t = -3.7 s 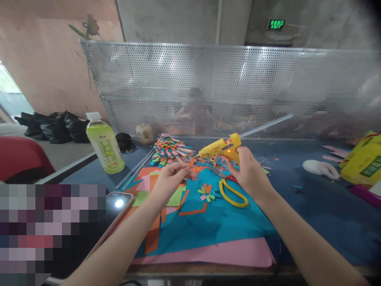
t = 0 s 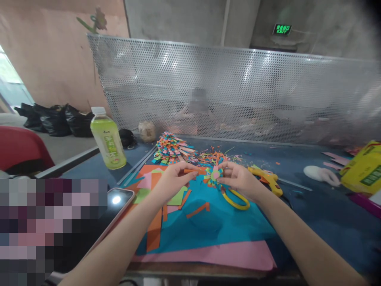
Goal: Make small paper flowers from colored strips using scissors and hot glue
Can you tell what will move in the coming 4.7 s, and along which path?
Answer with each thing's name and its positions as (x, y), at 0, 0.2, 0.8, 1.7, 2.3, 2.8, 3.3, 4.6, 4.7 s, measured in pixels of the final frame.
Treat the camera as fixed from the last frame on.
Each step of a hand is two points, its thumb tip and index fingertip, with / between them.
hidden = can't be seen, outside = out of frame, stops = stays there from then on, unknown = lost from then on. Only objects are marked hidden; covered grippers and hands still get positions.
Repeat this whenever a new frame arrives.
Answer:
yellow hot glue gun: (266, 177) (266, 177) (266, 177) (266, 177) (266, 177) (266, 177) (266, 177) (257, 171) (257, 171)
multicolored paper flower: (213, 176) (212, 176) (211, 178) (210, 178) (210, 178) (211, 178) (209, 183) (199, 170) (199, 169)
orange paper strip: (196, 170) (197, 171) (199, 172) (199, 175) (198, 173) (201, 171) (201, 176) (193, 187) (195, 186)
left hand: (198, 172)/(199, 172) (200, 173)/(200, 172) (201, 172)/(200, 175) (203, 174)/(196, 177) (201, 174)/(200, 167) (201, 169)/(199, 164) (204, 181)/(203, 169) (196, 169)/(193, 170) (196, 169)/(192, 171)
right hand: (217, 180)/(218, 170) (217, 180)/(218, 171) (217, 182)/(216, 172) (216, 183)/(216, 172) (217, 182)/(218, 173) (222, 179)/(216, 179) (220, 187)/(213, 187) (248, 168)/(267, 169) (251, 172)/(271, 173)

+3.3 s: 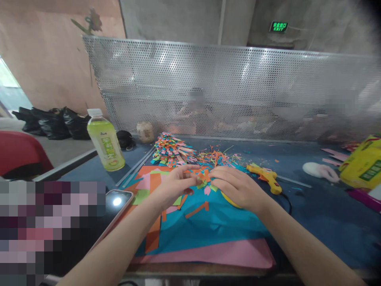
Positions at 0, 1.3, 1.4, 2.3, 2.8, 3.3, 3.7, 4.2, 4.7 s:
yellow hot glue gun: (266, 176) (256, 170) (256, 169) (217, 157) (217, 158) (216, 158) (216, 159) (215, 159) (231, 151)
multicolored paper flower: (207, 183) (197, 170) (197, 168) (192, 169) (191, 169) (191, 170) (191, 169) (189, 168) (184, 163)
orange paper strip: (199, 176) (191, 187) (194, 186) (196, 181) (196, 181) (196, 181) (195, 181) (193, 181) (190, 172)
left hand: (202, 180)/(201, 168) (194, 169)/(191, 170) (194, 169)/(190, 171) (189, 167)/(187, 169) (189, 167)/(187, 168) (190, 167)/(187, 167) (189, 165)/(186, 167) (188, 165)/(184, 166) (182, 160)/(180, 163)
right hand: (218, 187)/(212, 187) (247, 166)/(266, 168) (250, 170)/(270, 171) (226, 167)/(226, 159) (227, 168)/(225, 161) (228, 167)/(224, 161) (227, 168)/(223, 162) (230, 168)/(224, 163) (238, 163)/(238, 156)

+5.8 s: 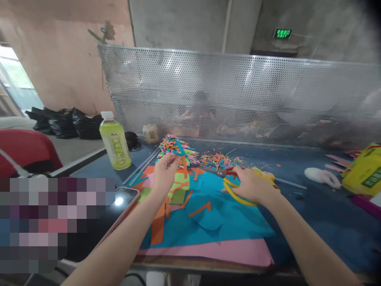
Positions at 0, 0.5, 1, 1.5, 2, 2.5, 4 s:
red and yellow scissors: (231, 180) (225, 191) (226, 191) (232, 188) (233, 195) stops
multicolored paper flower: (184, 158) (193, 159) (194, 159) (196, 162) (207, 167) (211, 171) (210, 175)
orange paper strip: (185, 168) (193, 170) (195, 170) (201, 174) (208, 179) (209, 176) (206, 176)
left hand: (181, 158)/(183, 158) (189, 160)/(191, 162) (191, 161)/(191, 162) (193, 162)/(190, 166) (202, 168)/(199, 170) (207, 171)/(204, 176) (200, 165)/(204, 163)
right hand: (228, 186)/(232, 176) (217, 199)/(217, 185) (218, 198)/(220, 190) (224, 182)/(224, 179) (210, 189)/(219, 194) (213, 180)/(226, 190) (215, 183)/(215, 182)

